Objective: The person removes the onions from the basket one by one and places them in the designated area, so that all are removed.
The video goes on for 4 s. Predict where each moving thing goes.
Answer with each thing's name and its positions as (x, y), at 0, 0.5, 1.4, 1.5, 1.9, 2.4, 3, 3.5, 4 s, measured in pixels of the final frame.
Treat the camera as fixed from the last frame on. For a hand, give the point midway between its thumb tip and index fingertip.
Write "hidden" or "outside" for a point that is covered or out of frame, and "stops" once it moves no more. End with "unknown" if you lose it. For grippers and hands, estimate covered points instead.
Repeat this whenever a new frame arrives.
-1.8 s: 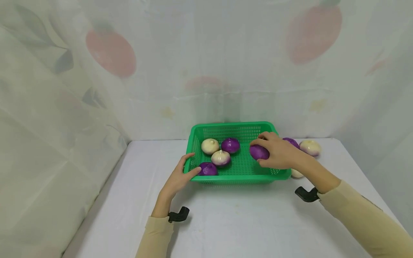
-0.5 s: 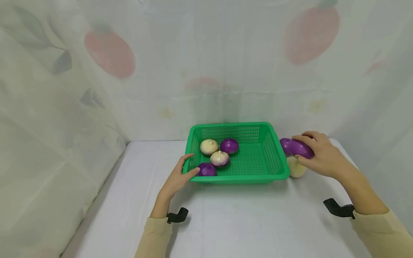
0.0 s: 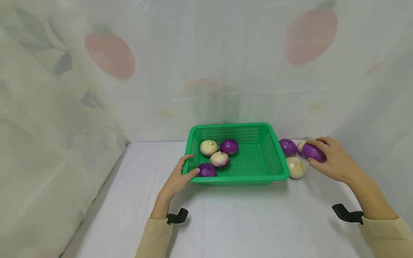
large purple onion: (314, 153) (318, 158) (315, 165) stops
right hand: (306, 152) (309, 158) (307, 164) (307, 164) (309, 163) (308, 157) (293, 158) (277, 159) (271, 160)

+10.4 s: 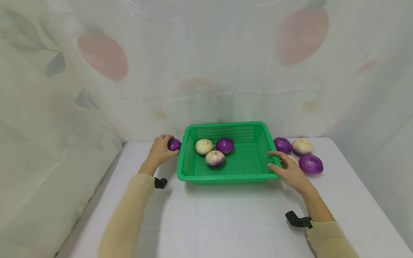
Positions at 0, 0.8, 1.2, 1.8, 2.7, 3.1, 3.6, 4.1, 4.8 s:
left hand: (171, 145) (172, 149) (167, 146) (169, 135) (200, 145) (210, 153) (216, 158) (217, 162) (215, 164)

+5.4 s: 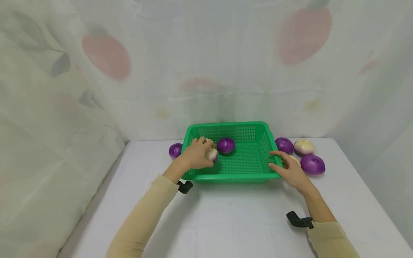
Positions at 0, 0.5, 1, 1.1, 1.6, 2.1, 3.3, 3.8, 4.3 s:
white and purple onion: (210, 154) (196, 144) (176, 136) (174, 135) (163, 137) (159, 145) (160, 152) stops
left hand: (209, 157) (194, 145) (175, 137) (171, 136) (159, 138) (157, 145) (156, 147) (154, 140) (162, 132)

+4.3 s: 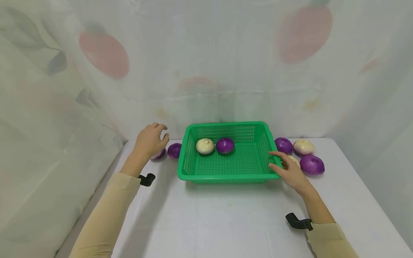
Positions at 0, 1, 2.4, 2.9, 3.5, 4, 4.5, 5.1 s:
white onion: (205, 146) (205, 146) (205, 146) (206, 146) (206, 144) (206, 139) (203, 136) (192, 137)
left hand: (161, 132) (185, 124) (212, 134) (210, 143) (210, 144) (208, 140) (205, 137) (192, 139)

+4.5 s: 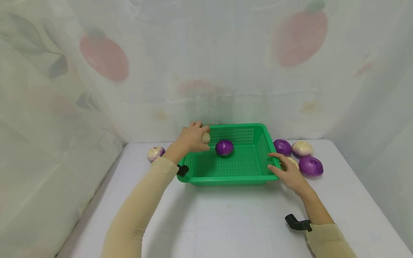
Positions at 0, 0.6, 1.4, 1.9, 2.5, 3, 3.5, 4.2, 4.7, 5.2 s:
white onion: (202, 138) (191, 139) (173, 147) (170, 155) (169, 165) (170, 167) stops
left hand: (204, 139) (191, 141) (172, 148) (169, 157) (172, 166) (173, 169) (173, 167) (167, 159) (169, 151) (179, 144)

